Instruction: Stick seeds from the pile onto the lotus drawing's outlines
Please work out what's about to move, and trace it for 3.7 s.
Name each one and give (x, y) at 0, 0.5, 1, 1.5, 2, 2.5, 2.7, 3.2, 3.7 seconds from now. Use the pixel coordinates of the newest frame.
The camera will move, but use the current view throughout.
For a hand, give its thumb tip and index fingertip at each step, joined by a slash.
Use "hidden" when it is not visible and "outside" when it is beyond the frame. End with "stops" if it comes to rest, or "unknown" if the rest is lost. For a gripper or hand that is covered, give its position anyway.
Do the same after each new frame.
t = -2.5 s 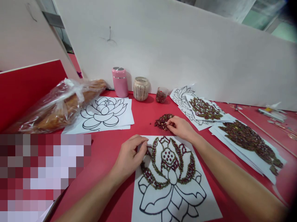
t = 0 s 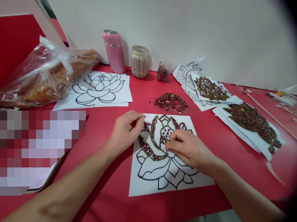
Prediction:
right hand: (171, 147)/(168, 151) (171, 147)/(164, 147) (173, 148)/(172, 150) (169, 148)/(169, 151) (173, 146)/(173, 150) (170, 147)/(167, 150) (170, 148)/(168, 150) (171, 148)/(171, 152) (175, 143)/(168, 138)

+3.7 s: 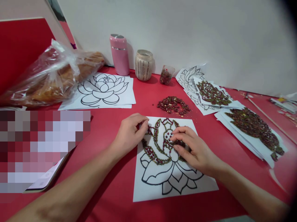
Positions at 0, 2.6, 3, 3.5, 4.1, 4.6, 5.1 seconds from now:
right hand: (179, 146)/(172, 141) (178, 150)/(176, 153) (176, 153)/(173, 157) (176, 153)/(170, 157) (173, 153)/(175, 149) (175, 150)/(175, 146) (174, 111)/(172, 112)

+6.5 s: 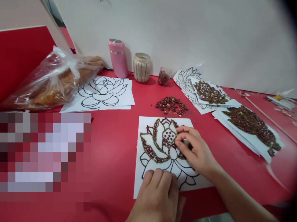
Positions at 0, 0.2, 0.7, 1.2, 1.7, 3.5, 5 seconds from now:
small dark seed: (175, 142) (177, 142) (176, 148) (175, 149) hidden hidden hidden
small dark seed: hidden hidden hidden hidden hidden (169, 107) (169, 148)
left hand: (178, 191)/(178, 183) (178, 192)/(178, 182) (176, 189)/(178, 183) (176, 189)/(178, 183) (175, 188)/(178, 181) (177, 185)/(174, 179) (178, 191)/(176, 186)
right hand: (179, 143)/(178, 145) (181, 142)/(179, 144) (180, 149)/(180, 152) (179, 149)/(179, 152) (182, 146)/(183, 148) (171, 108)/(171, 109) (173, 151)/(171, 152)

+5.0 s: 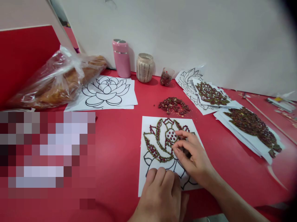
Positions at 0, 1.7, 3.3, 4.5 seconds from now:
small dark seed: hidden hidden (171, 107) (180, 151)
right hand: (176, 151)/(174, 152) (183, 106)/(182, 109) (173, 109)/(172, 111) (183, 152)/(183, 154)

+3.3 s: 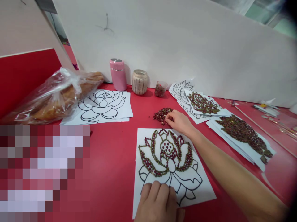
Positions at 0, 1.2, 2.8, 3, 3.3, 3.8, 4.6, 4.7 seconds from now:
small dark seed: (166, 118) (176, 163) hidden hidden hidden hidden hidden hidden
small dark seed: hidden hidden hidden hidden (167, 116) (173, 165) (170, 171) hidden
left hand: (170, 204)/(173, 199) (178, 207)/(177, 200) unknown
right hand: (167, 120)/(167, 122) (179, 164)/(180, 167) (171, 118)/(170, 119) (169, 118)/(169, 120) (168, 116)/(169, 118) (177, 166)/(176, 168) (175, 171)/(174, 173) (178, 168)/(176, 168)

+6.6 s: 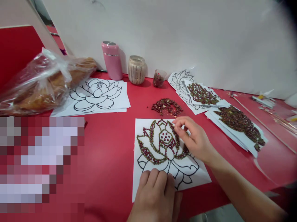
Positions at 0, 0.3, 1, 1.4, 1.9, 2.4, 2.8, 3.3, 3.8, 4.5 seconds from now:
small dark seed: (174, 127) (173, 155) (170, 160) hidden hidden hidden hidden hidden hidden hidden
small dark seed: hidden hidden hidden hidden hidden hidden hidden (164, 106) (176, 152) (172, 157)
right hand: (179, 128)/(177, 131) (177, 156)/(175, 157) (174, 161)/(173, 162) (189, 151)/(185, 147) (178, 109)/(176, 106) (169, 107)/(168, 109) (168, 107)/(166, 108) (165, 107)/(165, 109) (180, 151)/(178, 154) (176, 158)/(173, 160)

